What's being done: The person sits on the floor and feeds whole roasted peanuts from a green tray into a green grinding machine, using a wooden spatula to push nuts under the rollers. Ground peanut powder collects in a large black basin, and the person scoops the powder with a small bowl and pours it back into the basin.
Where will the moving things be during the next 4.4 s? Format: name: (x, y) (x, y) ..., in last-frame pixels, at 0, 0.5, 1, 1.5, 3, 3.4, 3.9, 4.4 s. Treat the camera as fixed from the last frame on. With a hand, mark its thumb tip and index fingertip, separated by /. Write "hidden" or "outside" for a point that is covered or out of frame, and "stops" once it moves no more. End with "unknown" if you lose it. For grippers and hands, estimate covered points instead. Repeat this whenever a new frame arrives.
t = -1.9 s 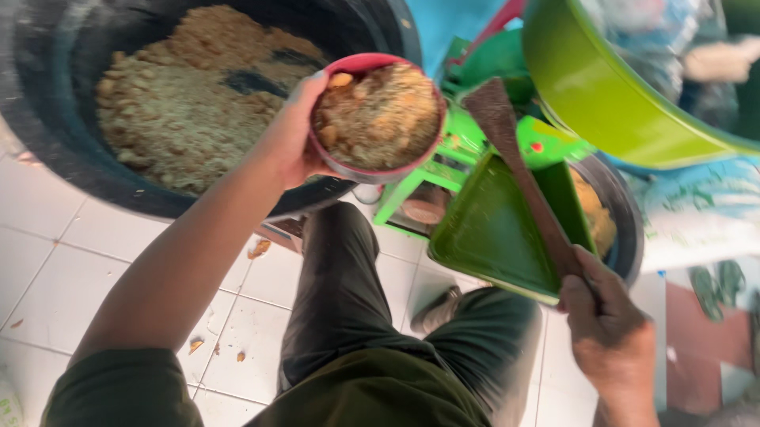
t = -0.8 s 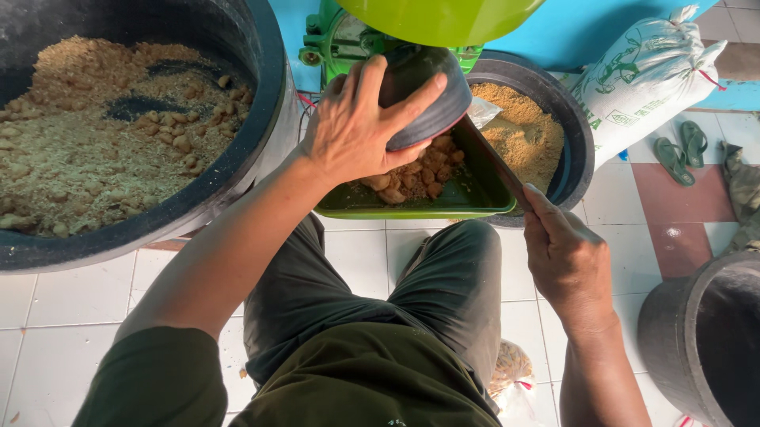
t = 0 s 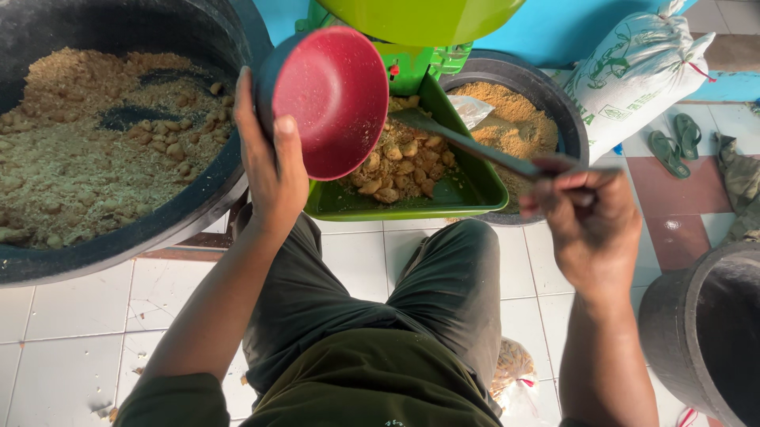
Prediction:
small red and black bowl: (323, 104) (339, 112) (227, 90) (106, 150) (52, 162) (149, 134) stops
wooden spatula: (487, 152) (485, 182) (520, 167) (485, 144) (527, 157) (520, 160) (459, 140) (438, 154)
portion of peanut chunks and crumbs: (401, 160) (414, 163) (390, 153) (391, 154) (420, 159) (420, 159) (404, 164) (406, 164)
left hand: (281, 119)/(241, 74) (275, 130)/(259, 100) (155, 123)/(179, 88) (75, 159)/(83, 149) (106, 187)/(61, 129) (178, 171)/(150, 111) (272, 129)/(272, 105) (389, 161)/(365, 142)
right hand: (546, 184)/(565, 181) (596, 204)/(610, 203) (594, 204)/(621, 204) (514, 163)/(539, 158) (609, 186)/(597, 188) (617, 220)/(599, 214) (522, 189)/(541, 184) (482, 191)/(495, 187)

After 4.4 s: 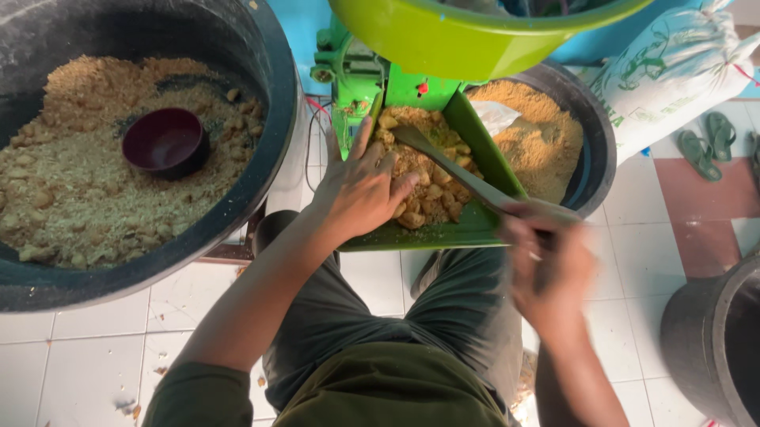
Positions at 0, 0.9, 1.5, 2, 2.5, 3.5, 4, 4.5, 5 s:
wooden spatula: (469, 180) (459, 174) (456, 165) (468, 172) (510, 196) (477, 167) (485, 178) (497, 174) (477, 178)
portion of peanut chunks and crumbs: (425, 172) (414, 170) (409, 165) (400, 170) (396, 182) (404, 180) (410, 182) (421, 179) (416, 177)
left hand: (413, 179)/(386, 155) (392, 148)/(377, 148) (386, 150)/(368, 149) (390, 149)/(375, 148) (398, 139)/(370, 160) (394, 159)/(371, 161) (397, 159)/(416, 135) (396, 179)/(414, 155) (385, 179)/(392, 158)
right hand: (515, 221)/(530, 218) (490, 223)/(513, 223) (466, 213)/(480, 208) (479, 216)/(491, 212) (545, 233)/(572, 234) (501, 214)/(514, 208) (515, 225)/(530, 223) (529, 212)/(548, 208) (497, 222)/(518, 218)

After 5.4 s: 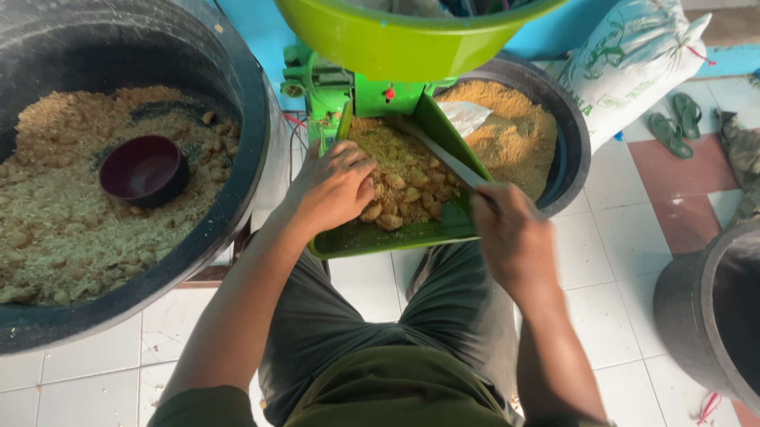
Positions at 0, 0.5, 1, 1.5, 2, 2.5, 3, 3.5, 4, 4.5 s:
wooden spatula: (451, 164) (432, 162) (494, 196) (442, 163) (548, 216) (570, 197) (501, 187) (482, 184) (509, 203) (574, 196)
portion of peanut chunks and crumbs: (401, 178) (396, 178) (404, 185) (402, 179) (417, 190) (412, 186) (394, 172) (395, 170) (402, 178) (389, 198)
left hand: (367, 183)/(369, 166) (364, 182)/(367, 171) (372, 189)/(377, 176) (369, 186)/(371, 169) (360, 185)/(369, 167) (357, 173)/(359, 157) (362, 196)/(356, 164) (367, 198)/(357, 163) (360, 179)/(358, 153) (471, 174)/(478, 154)
right hand: (477, 202)/(481, 190) (442, 183)/(444, 173) (539, 234)/(541, 215) (459, 194)/(463, 179) (593, 252)/(618, 243) (554, 220)/(581, 202) (497, 215)/(519, 210) (481, 223)/(500, 217) (566, 243)/(588, 248) (663, 231)/(662, 238)

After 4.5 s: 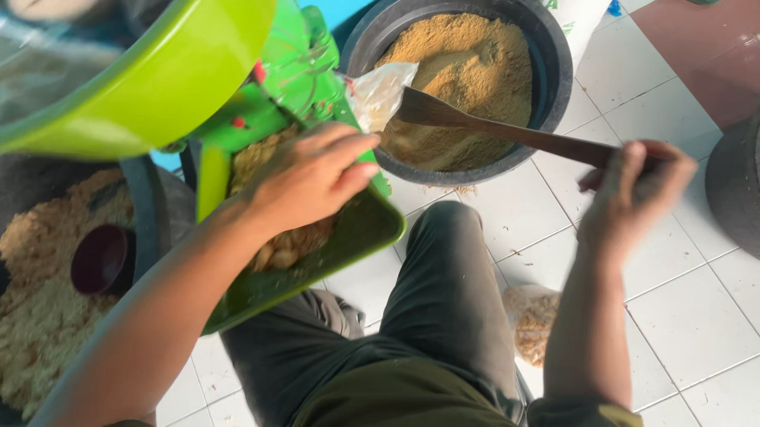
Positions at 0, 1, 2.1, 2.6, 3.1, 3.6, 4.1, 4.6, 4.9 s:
wooden spatula: (522, 136) (442, 99) (461, 114) (452, 111) (458, 111) (446, 113) (471, 111) (467, 140) (509, 114)
left hand: (370, 170)/(371, 144) (411, 105)/(418, 89) (406, 106)/(407, 109) (407, 114)/(411, 109) (421, 112)/(415, 94) (420, 91)/(408, 52) (420, 100)/(415, 69) (446, 127)/(469, 73) (302, 187)/(293, 139)
right hand: (637, 145)/(640, 154) (469, 70)/(469, 77) (489, 100)/(490, 102) (473, 95)/(471, 98) (487, 97)/(489, 98) (475, 106)/(478, 107) (496, 117)/(501, 116) (491, 153)/(492, 147) (559, 141)/(558, 143)

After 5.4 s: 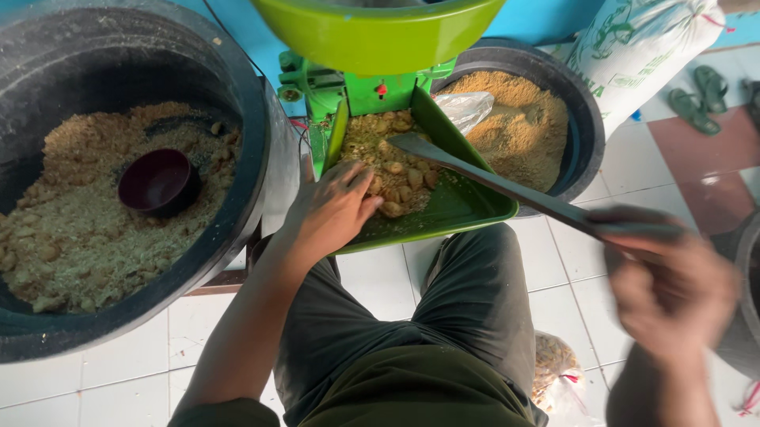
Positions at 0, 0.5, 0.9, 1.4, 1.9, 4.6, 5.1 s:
wooden spatula: (511, 190) (416, 167) (428, 165) (410, 154) (431, 160) (440, 169) (434, 168)
left hand: (377, 201)/(367, 174) (387, 199)/(377, 171) (385, 201)/(379, 169) (382, 200)/(377, 173) (383, 201)/(381, 169) (400, 195)/(393, 161) (390, 194)/(380, 178)
right hand: (623, 261)/(622, 242) (450, 203)/(456, 194) (447, 185)/(472, 186) (428, 193)/(439, 189) (464, 197)/(470, 190) outside (483, 220)/(466, 179)

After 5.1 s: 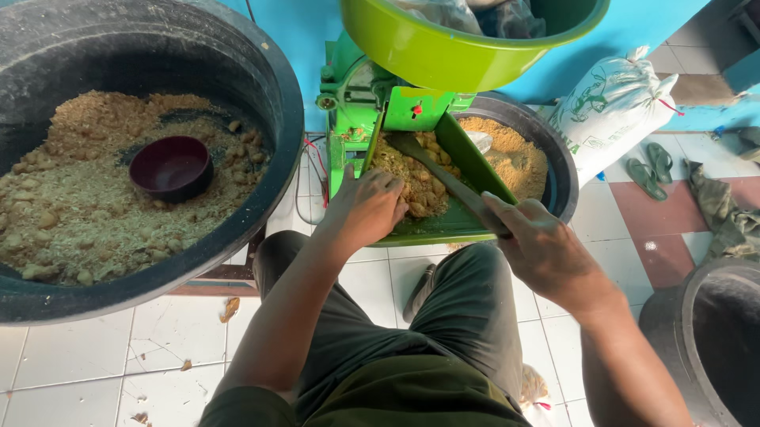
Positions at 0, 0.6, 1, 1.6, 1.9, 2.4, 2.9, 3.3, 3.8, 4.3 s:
wooden spatula: (451, 185) (440, 168) (491, 188) (456, 180) (454, 177) (487, 184) (463, 175) (454, 172) (460, 188) (432, 181)
left hand: (404, 206)/(395, 190) (399, 209)/(392, 192) (411, 202)/(400, 172) (410, 195)/(392, 169) (412, 200)/(398, 170) (415, 204)/(403, 176) (408, 202)/(395, 179) (411, 197)/(400, 176) (408, 224)/(395, 191) (402, 222)/(387, 195)
right hand: (494, 234)/(484, 196) (466, 202)/(472, 192) (533, 207)/(551, 204) (487, 213)/(501, 209) (490, 203)/(497, 196) (525, 209)/(537, 207) (486, 211)/(497, 203) (479, 208)/(485, 199) (499, 216)/(518, 208) (454, 223)/(468, 218)

